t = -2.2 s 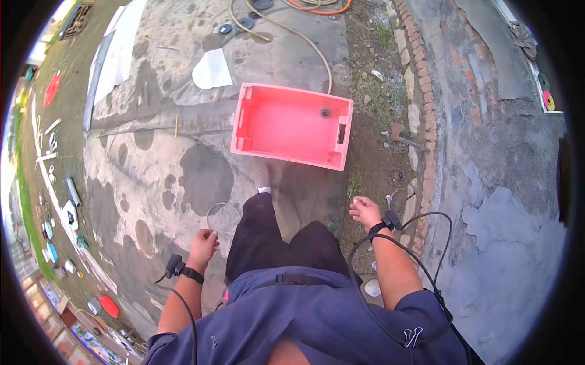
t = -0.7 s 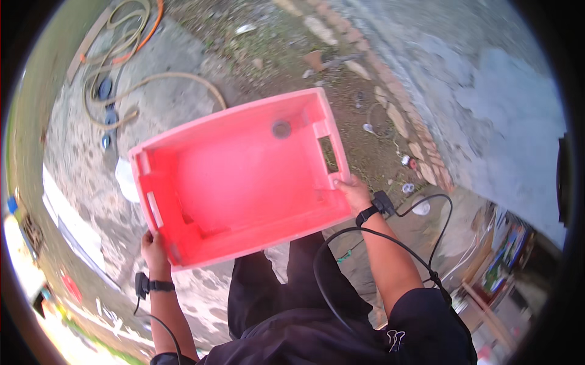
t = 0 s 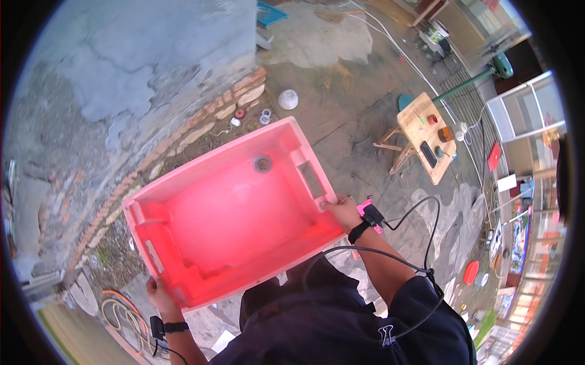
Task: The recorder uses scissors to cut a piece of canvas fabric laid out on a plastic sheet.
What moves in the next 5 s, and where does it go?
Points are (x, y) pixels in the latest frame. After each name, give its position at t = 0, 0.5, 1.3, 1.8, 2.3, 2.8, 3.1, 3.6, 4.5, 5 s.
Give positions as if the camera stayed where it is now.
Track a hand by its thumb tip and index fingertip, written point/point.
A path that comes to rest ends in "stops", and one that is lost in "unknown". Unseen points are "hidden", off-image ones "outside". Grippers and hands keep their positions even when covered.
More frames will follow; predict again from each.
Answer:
red plastic tub with drain hole: (233, 213) (337, 90) (381, 16) outside outside outside outside outside outside outside
left hand: (156, 277)/(157, 274) (239, 85)/(235, 86) outside outside outside outside outside outside outside outside
right hand: (323, 206)/(322, 199) (406, 133)/(404, 132) (423, 53)/(423, 55) (417, 23)/(416, 24) (414, 3)/(414, 4) outside outside outside outside outside

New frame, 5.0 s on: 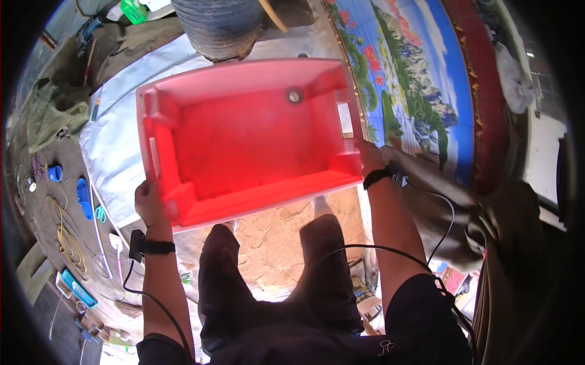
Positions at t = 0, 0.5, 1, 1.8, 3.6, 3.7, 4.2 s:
red plastic tub with drain hole: (250, 141) (283, 88) (293, 79) (293, 74) (285, 74) (285, 73) (289, 76)
left hand: (156, 181)/(152, 182) (215, 116)/(212, 116) (225, 102)/(222, 103) (230, 96)/(226, 97) (237, 104)/(234, 104) stops
right hand: (358, 141)/(354, 143) (352, 86)/(353, 84) (352, 80)/(354, 76) (343, 79)/(350, 70) (346, 97)/(341, 99) (343, 95)/(337, 98) (343, 95)/(338, 95)

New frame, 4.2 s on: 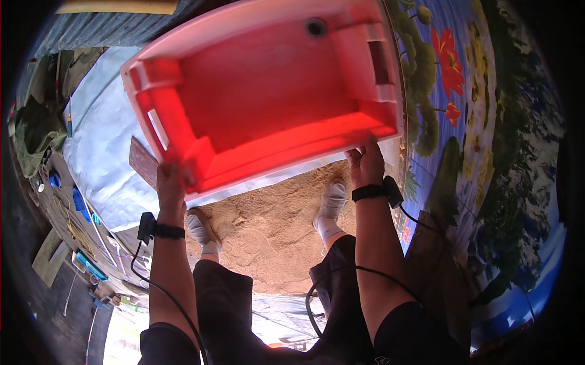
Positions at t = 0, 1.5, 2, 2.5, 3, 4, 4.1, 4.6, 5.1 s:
red plastic tub with drain hole: (265, 93) (249, 97) (233, 98) (158, 136) (145, 145) (144, 152) (143, 150) (141, 146) (142, 144)
reddish-brown rectangular tile: (144, 162) (144, 162) (144, 162) (144, 162) (134, 174) (125, 183) stops
left hand: (173, 162)/(177, 151) (173, 165)/(174, 162) (161, 175)/(169, 171) (152, 190)/(143, 187) (149, 188)/(136, 186) (136, 175)/(135, 172) (150, 173)/(149, 167) (176, 160)/(182, 152) (175, 158)/(180, 151)
right hand: (373, 134)/(363, 129) (369, 138)/(357, 135) (267, 175)/(275, 181) (153, 188)/(153, 165) (150, 185)/(147, 168) (151, 184)/(146, 167) stops

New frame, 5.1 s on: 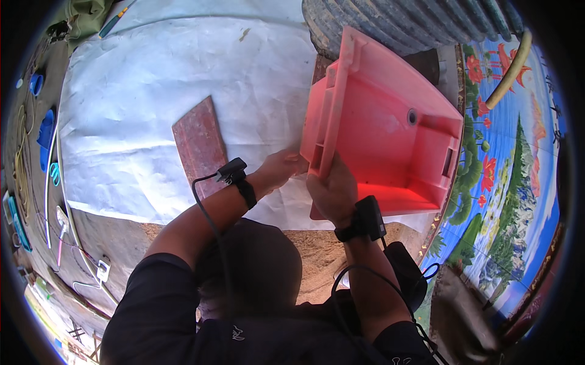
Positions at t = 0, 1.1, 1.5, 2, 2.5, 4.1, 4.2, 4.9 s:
red plastic tub with drain hole: (380, 130) (389, 132) (389, 131) (384, 131) (383, 130) (388, 131) (388, 131) (401, 145)
reddish-brown rectangular tile: (201, 148) (223, 142) (236, 136) (259, 139) (286, 136) hidden hidden hidden
left hand: (305, 165)/(307, 160) (206, 160)/(198, 163) (215, 154)/(214, 149) (239, 152)/(241, 142) (268, 143)/(269, 139) (315, 111)/(322, 105) (314, 113)/(322, 104) (304, 156)/(304, 149)
right hand: (317, 176)/(318, 151) (318, 175)/(321, 158) (316, 177)/(320, 157) (316, 176)/(322, 154) (322, 174)/(325, 153) (327, 177)/(335, 146) (326, 176)/(335, 146) (332, 180)/(334, 150)

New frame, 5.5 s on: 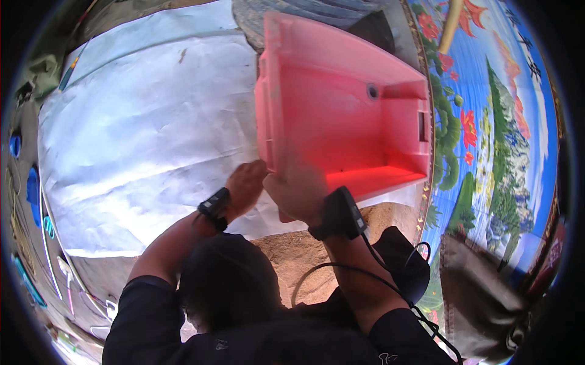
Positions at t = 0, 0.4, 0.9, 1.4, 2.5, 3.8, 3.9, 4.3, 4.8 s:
red plastic tub with drain hole: (340, 117) (332, 112) (328, 109) (330, 111) (343, 121) (359, 126) (360, 124) (352, 120) (357, 125)
reddish-brown rectangular tile: hidden hidden hidden (237, 125) (179, 124) (263, 100) stops
left hand: (264, 185)/(269, 178) (265, 195)/(278, 181) (283, 180)/(287, 166) (241, 184)/(244, 162) (189, 176)/(169, 146) (305, 99)/(297, 102) (305, 95)/(295, 99) (303, 96)/(296, 103) (309, 101)/(304, 105)
right hand: (276, 179)/(274, 154) (278, 171)/(271, 146) (274, 172)/(268, 146) (272, 176)/(272, 145) (271, 177)/(280, 140) (405, 172)/(402, 166) (408, 170)/(405, 165) (385, 165)/(386, 161) (390, 169)/(390, 165)

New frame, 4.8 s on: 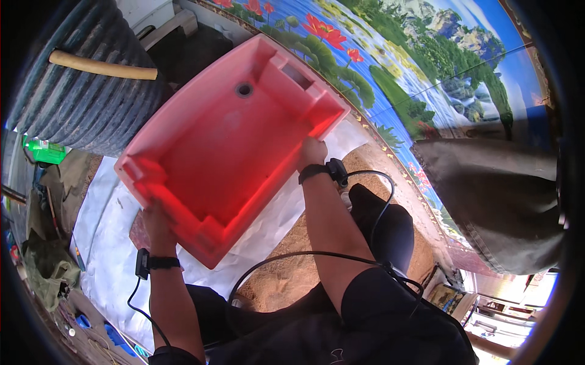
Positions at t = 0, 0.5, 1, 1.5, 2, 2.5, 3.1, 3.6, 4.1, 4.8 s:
red plastic tub with drain hole: (230, 148) (219, 150) (224, 153) (223, 152) (220, 153) (225, 144) (230, 138) (230, 138) (232, 128) (225, 154)
left hand: (157, 202)/(162, 201) (151, 204)/(157, 206) (156, 206)/(159, 203) (155, 207)/(159, 205) (153, 206)/(157, 205) (147, 206)/(139, 210) (178, 349)/(146, 335) (113, 227)/(83, 175) (243, 17)/(234, 5) (232, 46)/(220, 46)
right hand: (300, 141)/(299, 138) (294, 139)/(298, 125) (298, 140)/(305, 127) (297, 141)/(304, 128) (298, 138)/(303, 126) (297, 136)/(306, 125) (381, 156)/(379, 168) (415, 133)/(399, 155) (327, 104)/(329, 122) (305, 111)/(308, 112)

